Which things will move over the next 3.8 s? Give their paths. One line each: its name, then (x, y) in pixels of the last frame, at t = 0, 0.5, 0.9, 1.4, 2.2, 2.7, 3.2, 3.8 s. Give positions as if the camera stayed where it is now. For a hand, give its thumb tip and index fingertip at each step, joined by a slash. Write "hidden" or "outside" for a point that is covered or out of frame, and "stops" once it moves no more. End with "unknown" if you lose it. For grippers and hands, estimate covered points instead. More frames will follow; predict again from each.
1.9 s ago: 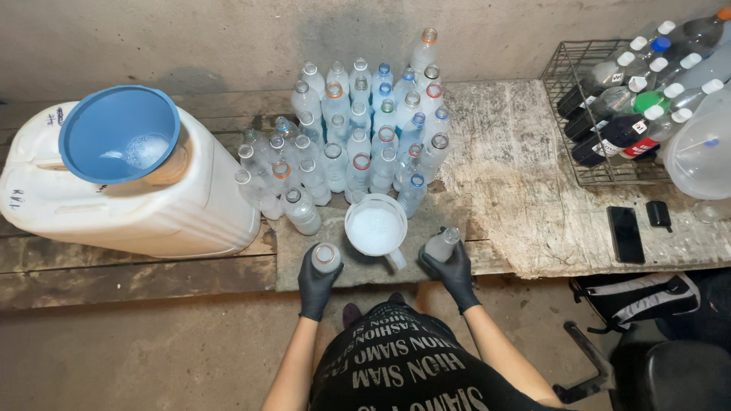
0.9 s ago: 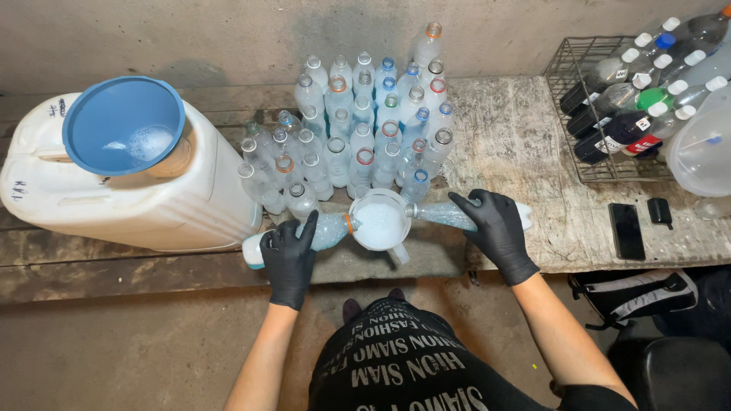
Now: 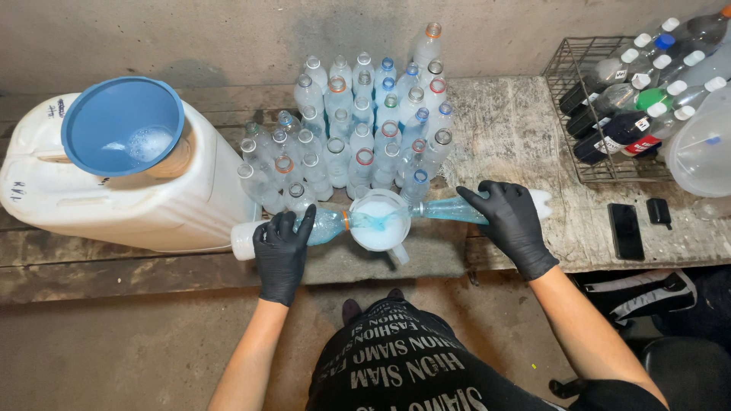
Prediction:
clear plastic bottle with orange neck ring: (290, 231) (286, 225) (280, 216) (283, 209) (290, 198) (297, 197) (326, 228) (326, 268)
clear plastic bottle with plain neck: (480, 208) (484, 201) (487, 193) (496, 186) (507, 165) (489, 159) (432, 204) (441, 229)
left hand: (300, 235)/(319, 209) (295, 227)/(317, 204) (292, 213)/(314, 191) (296, 207)/(321, 187) (308, 204)/(336, 186) (320, 208)/(346, 187) (329, 241)/(333, 200) (355, 279)/(311, 239)
right hand: (482, 227)/(462, 193) (489, 219)/(467, 188) (492, 213)/(466, 179) (497, 209)/(470, 175) (498, 173)/(469, 156) (471, 171)/(445, 167) (451, 227)/(433, 182) (440, 252)/(431, 197)

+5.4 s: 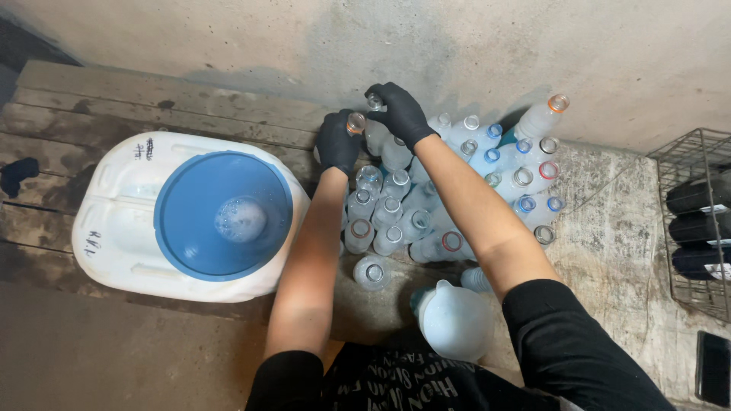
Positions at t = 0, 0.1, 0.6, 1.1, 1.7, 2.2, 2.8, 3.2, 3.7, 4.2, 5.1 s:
clear plastic bottle with orange neck ring: (346, 135) (346, 140) (348, 151) (349, 145) (347, 153) (345, 164) (345, 164) (345, 164) (345, 164) hidden hidden
clear plastic bottle with plain neck: (377, 126) (376, 132) (371, 137) (371, 138) (370, 140) (369, 141) (369, 141) (369, 141) hidden hidden hidden
translucent plastic measuring jug: (452, 321) (452, 321) (452, 321) (452, 321) (452, 321) (452, 321) (437, 303) (431, 322) (324, 393) (342, 367) (319, 258)
left hand: (364, 133)/(358, 115) (360, 142)/(356, 121) (349, 145)/(348, 133) (354, 148)/(352, 125) (383, 131)/(381, 98) (455, 317)/(458, 291) (412, 307)/(407, 281) (404, 338)/(396, 308) outside (141, 405)/(119, 370) (180, 257)/(142, 198)
right hand: (364, 119)/(364, 92) (368, 124)/(366, 100) (370, 132)/(367, 113) (371, 138)/(366, 113) (383, 134)/(379, 108) (496, 314)/(490, 292) (439, 355)/(444, 339) (450, 363)/(454, 343) (377, 401)/(387, 385) outside/(421, 393) (350, 252)/(377, 236)

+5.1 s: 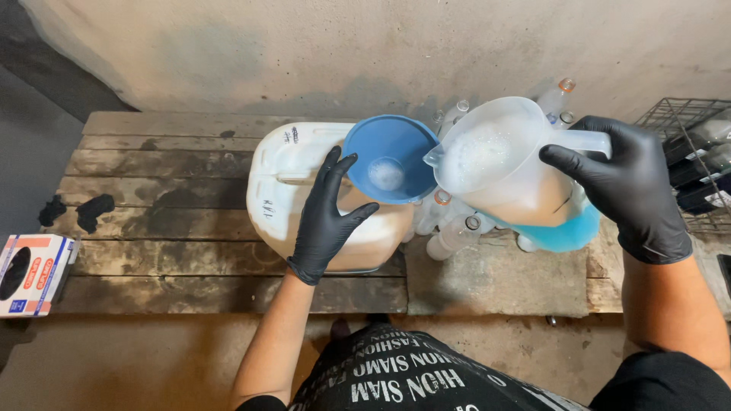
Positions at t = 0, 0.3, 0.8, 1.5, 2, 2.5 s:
translucent plastic measuring jug: (514, 169) (518, 164) (525, 161) (524, 157) (523, 148) (522, 142)
right hand: (547, 153)/(563, 139) (539, 150)/(555, 128) (539, 151)/(554, 130) (528, 141)/(552, 119) (515, 134)/(538, 121) (511, 133)/(538, 116)

